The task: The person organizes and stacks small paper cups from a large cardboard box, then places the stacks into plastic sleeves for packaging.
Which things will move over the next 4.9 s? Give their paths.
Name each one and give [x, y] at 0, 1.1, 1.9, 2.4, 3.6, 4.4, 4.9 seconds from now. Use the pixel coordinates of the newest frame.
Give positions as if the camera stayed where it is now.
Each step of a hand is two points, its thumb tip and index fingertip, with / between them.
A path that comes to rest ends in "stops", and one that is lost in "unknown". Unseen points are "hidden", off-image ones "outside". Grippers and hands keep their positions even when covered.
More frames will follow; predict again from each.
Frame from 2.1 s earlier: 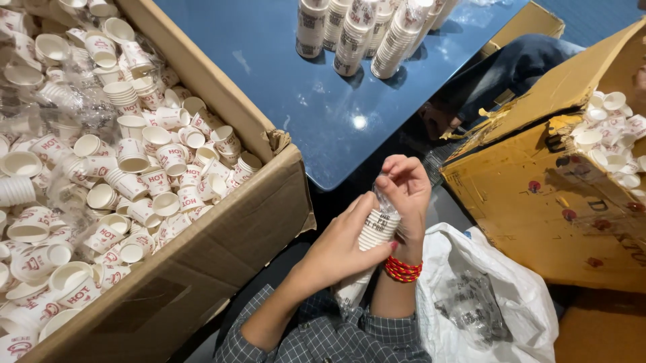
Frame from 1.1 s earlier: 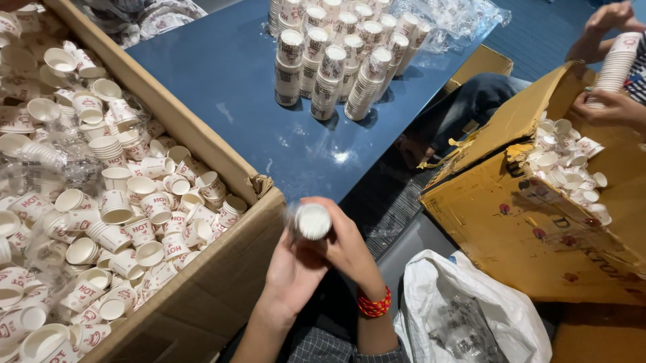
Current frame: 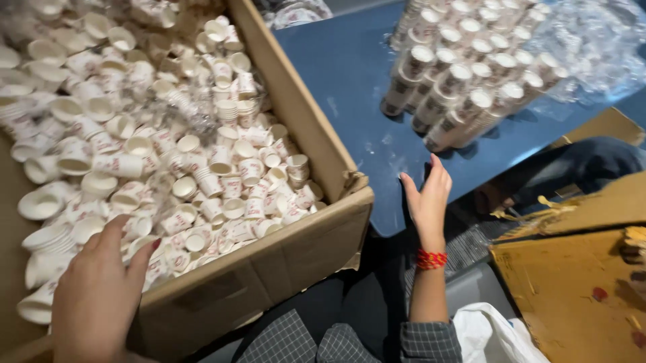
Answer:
left hand: [147, 245]/[117, 213] [139, 259]/[117, 222] [147, 323]/[141, 298] unknown
right hand: [404, 176]/[434, 155] [372, 222]/[382, 211] unknown

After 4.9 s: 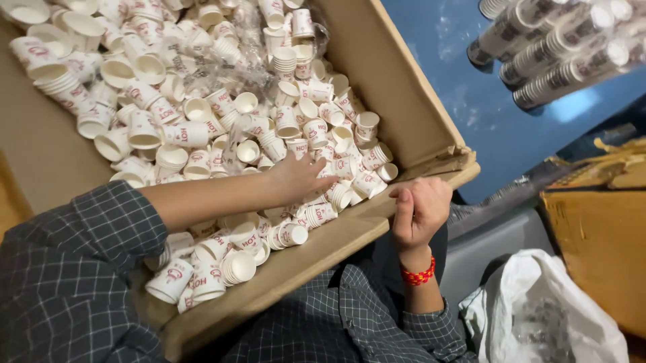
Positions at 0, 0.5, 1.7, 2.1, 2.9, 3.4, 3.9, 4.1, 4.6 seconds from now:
tall stack of white paper cups: hidden hidden hidden hidden hidden [400, 220] [489, 192] [492, 191] [495, 197]
left hand: [303, 200]/[336, 176] [221, 294]/[269, 261] [223, 275]/[262, 265] [221, 256]/[253, 265] [288, 232]/[297, 219] [383, 231]/[398, 196] [330, 207]/[343, 177] [336, 225]/[354, 190] [360, 214]/[370, 180]
right hand: [400, 188]/[395, 196] [409, 206]/[394, 204] [407, 207]/[396, 208] [410, 215]/[396, 210] [407, 223]/[394, 215] [360, 240]/[430, 204] [465, 190]/[517, 193] [462, 188]/[515, 186] [504, 234]/[575, 246]

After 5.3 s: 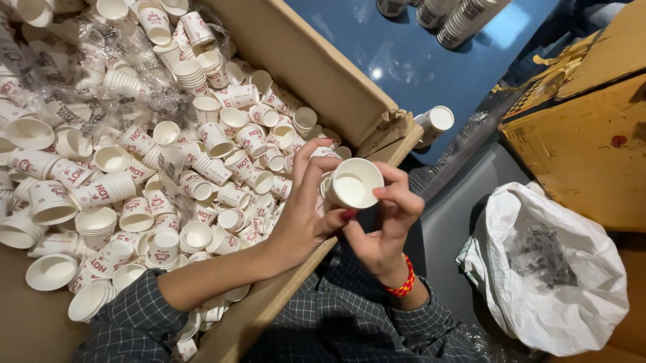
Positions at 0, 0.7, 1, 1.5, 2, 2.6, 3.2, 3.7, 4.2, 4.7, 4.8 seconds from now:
tall stack of white paper cups: [433, 124] [433, 124] [433, 124] [433, 124] [433, 124] [441, 127] [331, 178] [329, 165] [325, 171] stops
short stack of nested paper cups: [350, 185] [470, 125] [444, 124] hidden hidden hidden hidden hidden hidden hidden hidden
few nested white paper cups: [331, 190] [393, 196] [405, 202] [403, 198] [497, 149] [447, 121] hidden hidden hidden hidden hidden
white paper cup with red print: [324, 159] [399, 149] [409, 166] [413, 172] [392, 169] [402, 172] [329, 168] [328, 143] hidden hidden hidden
pair of white paper cups with red print: hidden hidden hidden hidden hidden hidden hidden hidden [273, 106] [281, 113] [285, 135]
left hand: [352, 212]/[343, 164] [420, 217]/[416, 170] [424, 232]/[431, 180] [407, 171]/[423, 161] [410, 185]/[412, 157] [403, 176]/[415, 157] [335, 196]/[360, 143] [291, 171]/[299, 141] [279, 141]/[270, 123] [296, 155]/[276, 133] [288, 162]/[279, 134]
right hand: [343, 213]/[377, 190] [460, 133]/[500, 109] [434, 133]/[455, 112] [389, 199]/[411, 192] [464, 160]/[507, 133] [415, 136]/[448, 124] [312, 198]/[334, 151] [306, 190]/[334, 145] [305, 194]/[332, 150] stops

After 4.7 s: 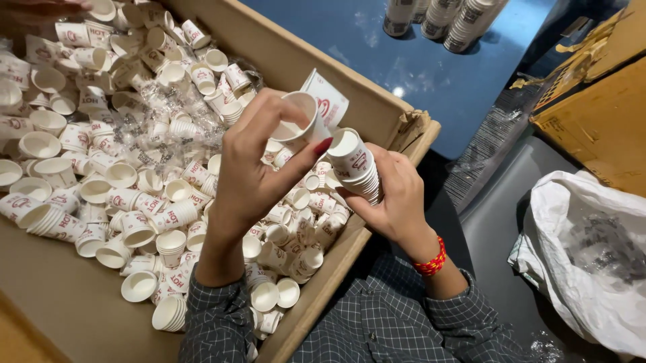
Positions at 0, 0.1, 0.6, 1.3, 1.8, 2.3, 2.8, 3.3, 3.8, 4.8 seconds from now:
pair of white paper cups with red print: [312, 111] [317, 129] [314, 119] [305, 103] [290, 101] [350, 145] [352, 147] hidden hidden hidden
left hand: [328, 144]/[310, 129] [322, 151]/[312, 130] [266, 88]/[295, 93] [298, 103]/[304, 88] [298, 119]/[328, 94] [301, 131]/[332, 88] [345, 173]/[343, 163] [349, 147]/[351, 103] [316, 114]/[318, 98] [234, 80]/[278, 85]

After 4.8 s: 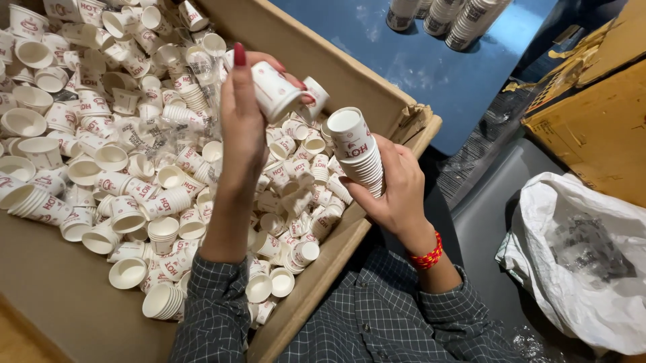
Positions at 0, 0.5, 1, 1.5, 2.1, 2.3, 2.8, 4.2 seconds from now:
tall stack of white paper cups: [356, 151] [364, 156] [357, 149] [352, 149] [348, 153] [349, 156] [346, 161] [372, 146]
pair of small white paper cups: [284, 93] [349, 125] [343, 124] [343, 124] [343, 124] [346, 124] hidden hidden
white paper cup with red print: hidden hidden hidden hidden [301, 83] [302, 85] [342, 121] hidden
left hand: [238, 62]/[282, 72] [356, 123]/[364, 101] [327, 143]/[326, 122] [325, 133]/[322, 116] [320, 104]/[311, 69] [331, 115]/[306, 55] [353, 141]/[355, 87] [282, 100]/[298, 102]

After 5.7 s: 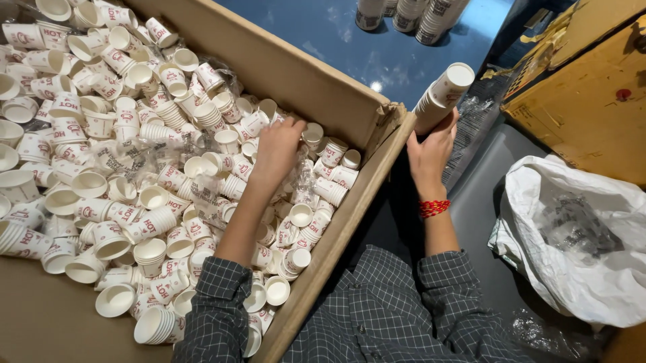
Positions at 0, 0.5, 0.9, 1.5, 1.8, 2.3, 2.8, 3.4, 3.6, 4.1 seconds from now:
white paper cup with red print: [312, 136] [331, 128] [368, 127] [376, 180] [386, 172] [474, 69] [474, 74] hidden hidden hidden
white paper cup with red print: hidden hidden [362, 123] [360, 170] [311, 110] hidden hidden hidden hidden hidden
clear plastic sleeve: hidden hidden hidden hidden hidden [286, 169] [278, 162] [407, 135] [464, 142] [501, 192]
left hand: [303, 149]/[306, 134] [325, 136]/[331, 117] [338, 132]/[343, 134] [358, 165]/[358, 172] [287, 116]/[292, 119] [275, 142]/[263, 127] [266, 126]/[261, 117] [395, 93]/[392, 91] [482, 81]/[474, 79] [514, 103]/[515, 112]
right hand: [409, 123]/[448, 101] [416, 125]/[463, 107] [408, 164]/[448, 125] [350, 181]/[371, 151] [361, 164]/[390, 146] [447, 68]/[476, 56] [430, 80]/[463, 50] [437, 118]/[438, 64] [477, 130]/[485, 112] [510, 127]/[520, 111]

